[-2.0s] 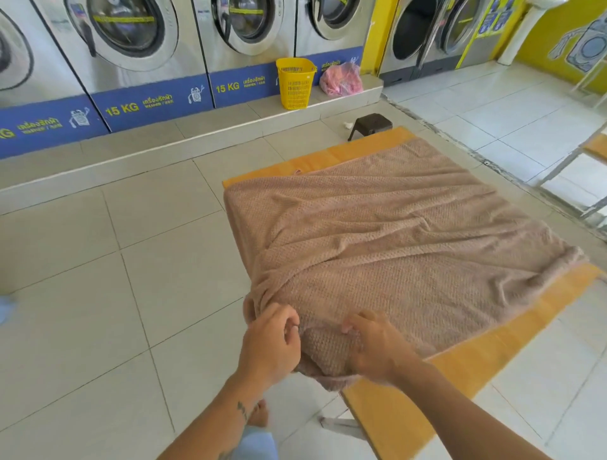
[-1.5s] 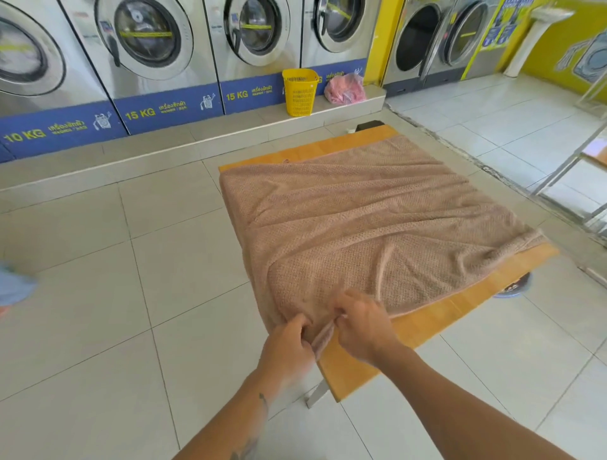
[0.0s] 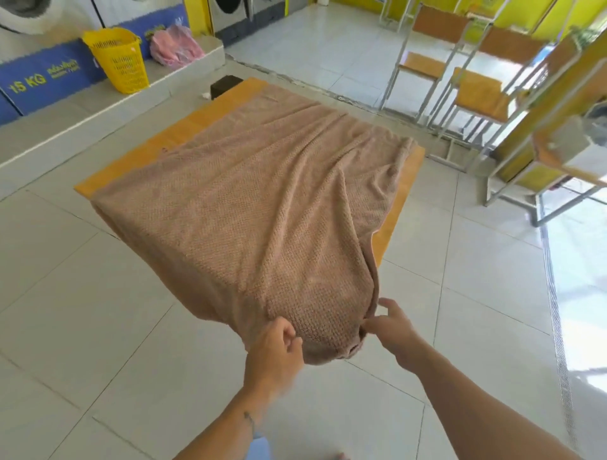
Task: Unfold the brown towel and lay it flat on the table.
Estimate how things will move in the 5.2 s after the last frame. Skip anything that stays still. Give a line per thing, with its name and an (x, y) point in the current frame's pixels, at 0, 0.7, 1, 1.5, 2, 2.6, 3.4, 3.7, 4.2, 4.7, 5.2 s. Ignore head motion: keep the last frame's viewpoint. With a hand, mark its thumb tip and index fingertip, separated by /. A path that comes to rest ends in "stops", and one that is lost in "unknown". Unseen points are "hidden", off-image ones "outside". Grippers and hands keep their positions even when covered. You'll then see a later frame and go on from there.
brown towel: (270, 204) (308, 231) (306, 230) (290, 241) (304, 225) (287, 203) (271, 182) (279, 166) (251, 164) (217, 154) (229, 162)
left hand: (297, 337)/(293, 338) (316, 348)/(327, 356) (317, 316)/(328, 324) (301, 364)/(312, 358) (300, 347)/(313, 342) (274, 289)/(285, 281) (175, 207)/(188, 208) (144, 173)/(156, 176) (142, 163)/(145, 163) (88, 168)/(88, 168) (136, 177)/(145, 161)
right hand: (362, 326)/(378, 303) (370, 353)/(353, 321) (324, 367)/(310, 355) (366, 383)/(366, 395) (381, 353)/(367, 333) (335, 305)/(318, 282) (261, 249)/(260, 231) (236, 208)/(234, 186) (169, 198)/(182, 185) (143, 191)/(153, 173) (187, 210)/(211, 188)

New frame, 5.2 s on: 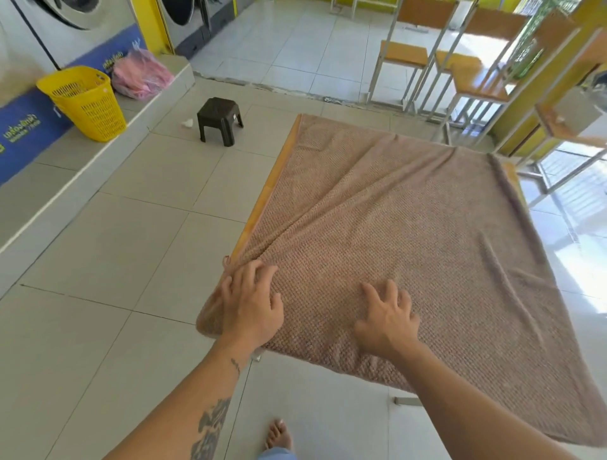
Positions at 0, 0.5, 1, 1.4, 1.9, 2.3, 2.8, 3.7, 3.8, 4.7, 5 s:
brown towel: (394, 251) (402, 256) (422, 269) (433, 279) (430, 280) (406, 279) (414, 277) (470, 307) (472, 307) (444, 200) (442, 191)
left hand: (277, 293)/(274, 267) (325, 346)/(314, 299) (362, 368)/(342, 327) (347, 362)/(351, 356) (308, 358)/(314, 338) (251, 363)/(273, 337) (252, 346)/(263, 330) (528, 383)/(520, 371) (558, 375)/(555, 365) (537, 170)/(535, 168) (512, 172)/(506, 163)
right hand: (359, 321)/(364, 280) (426, 339)/(436, 304) (513, 398)/(512, 355) (506, 394)/(499, 376) (441, 368)/(425, 341) (391, 359)/(385, 361) (391, 362)/(376, 354) outside outside outside/(587, 169) (546, 156)/(524, 149)

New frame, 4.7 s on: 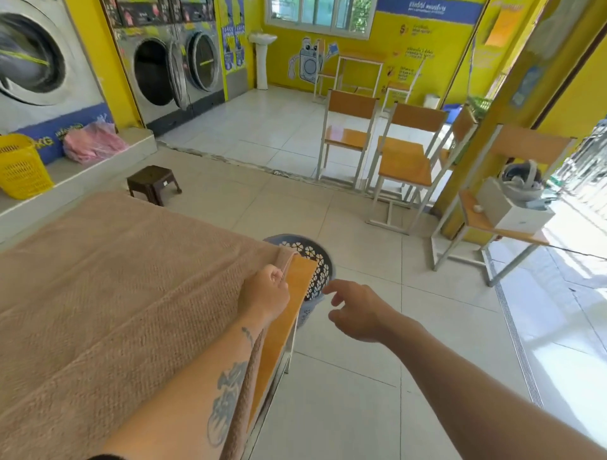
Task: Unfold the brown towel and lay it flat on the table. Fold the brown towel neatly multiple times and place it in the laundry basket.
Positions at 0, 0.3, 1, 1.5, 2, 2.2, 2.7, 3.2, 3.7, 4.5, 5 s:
brown towel: (123, 313) (139, 298) (185, 318) (177, 332) (152, 362) (152, 362) (96, 409) (47, 442) (59, 448) (53, 456) outside
left hand: (282, 280)/(283, 276) (285, 275)/(280, 264) (308, 285)/(310, 280) (309, 292)/(316, 289) outside outside outside outside outside outside unknown
right hand: (336, 307)/(321, 286) (317, 261)/(302, 248) (337, 258)/(321, 252) (320, 264)/(307, 257) (212, 420)/(176, 412) outside outside outside outside outside unknown

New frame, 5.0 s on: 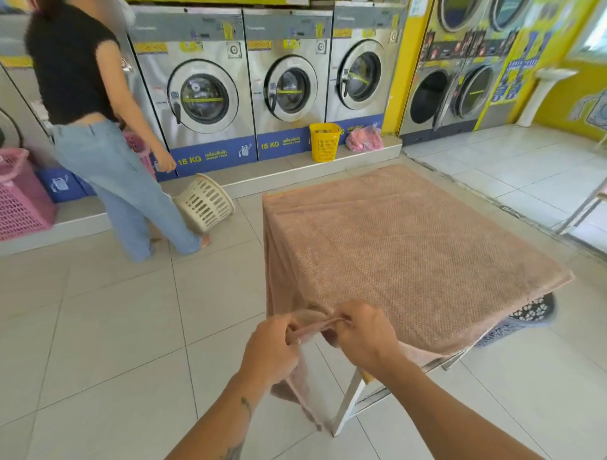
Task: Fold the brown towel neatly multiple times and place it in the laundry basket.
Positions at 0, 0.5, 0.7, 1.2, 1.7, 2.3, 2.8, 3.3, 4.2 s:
brown towel: (394, 256) (387, 257) (388, 256) (392, 252) (412, 248) (417, 241) (396, 240) (382, 244) (383, 240)
left hand: (292, 339)/(299, 338) (290, 299)/(290, 311) (287, 298)/(289, 299) (282, 281)/(286, 286) (307, 274)/(313, 279) (349, 252)/(351, 247) (331, 217)/(325, 222) (306, 244)/(307, 239) (298, 220)/(299, 220)
right hand: (339, 324)/(341, 330) (316, 328)/(321, 313) (313, 298)/(315, 308) (337, 309)/(334, 286) (394, 255)/(394, 260) (379, 229)/(381, 235) (345, 221)/(341, 204) (402, 189)/(387, 183) (336, 199)/(333, 203)

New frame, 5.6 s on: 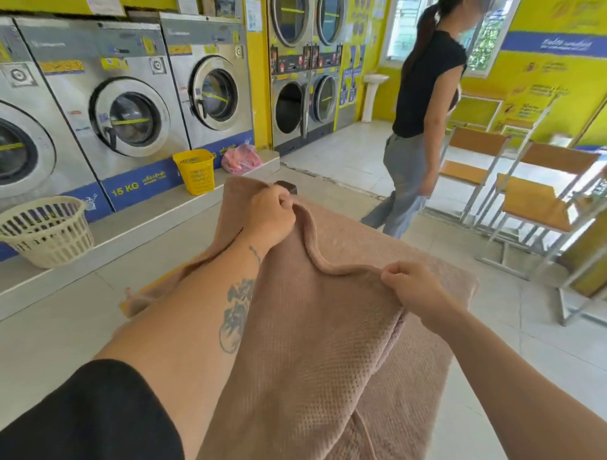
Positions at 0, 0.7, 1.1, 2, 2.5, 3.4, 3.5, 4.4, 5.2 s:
brown towel: (318, 318) (325, 309) (335, 296) (304, 319) (315, 317) (332, 286) (333, 285) (332, 293) (318, 311)
left hand: (286, 204)/(291, 200) (369, 234)/(359, 219) (371, 206)/(362, 193) (392, 232)/(386, 229) (404, 260)/(403, 254) (437, 450)/(415, 424) (425, 439)/(405, 413) outside (441, 339)/(430, 324)
right hand: (385, 280)/(382, 289) (440, 244)/(432, 249) (452, 215)/(438, 215) (432, 239)/(421, 237) (445, 246)/(430, 242) (447, 303)/(449, 308) (448, 301)/(449, 302) (457, 304)/(440, 300) (497, 290)/(472, 278)

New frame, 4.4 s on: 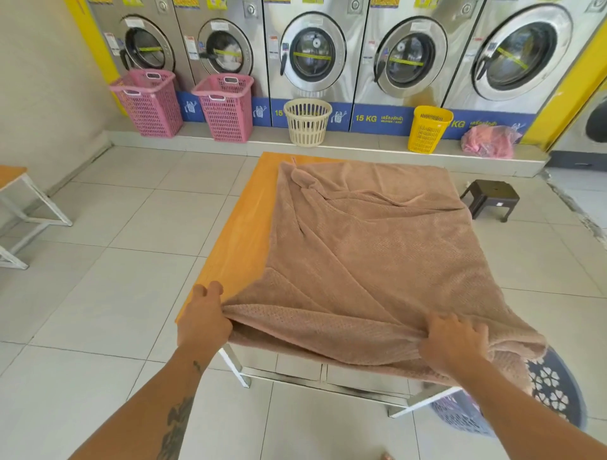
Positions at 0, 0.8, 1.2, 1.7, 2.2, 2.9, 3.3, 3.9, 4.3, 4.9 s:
brown towel: (379, 261) (350, 256) (340, 258) (348, 263) (344, 267) (366, 269) (366, 269) (359, 244) (363, 232) (360, 214)
left hand: (211, 320)/(218, 294) (348, 307)/(360, 297) (477, 349)/(485, 337) (476, 306)/(482, 309) (479, 361)/(465, 328) (427, 255)/(442, 256) (316, 208)/(328, 205) (309, 178)/(318, 170) (312, 165)/(317, 166) (301, 177)/(308, 170)
right hand: (427, 338)/(424, 325) (497, 386)/(489, 350) (544, 386)/(538, 385) (545, 298)/(544, 300) (568, 353)/(565, 358) (490, 271)/(469, 253) (389, 214)/(377, 206) (374, 193)/(375, 187) (395, 176)/(393, 176) (377, 180)/(374, 169)

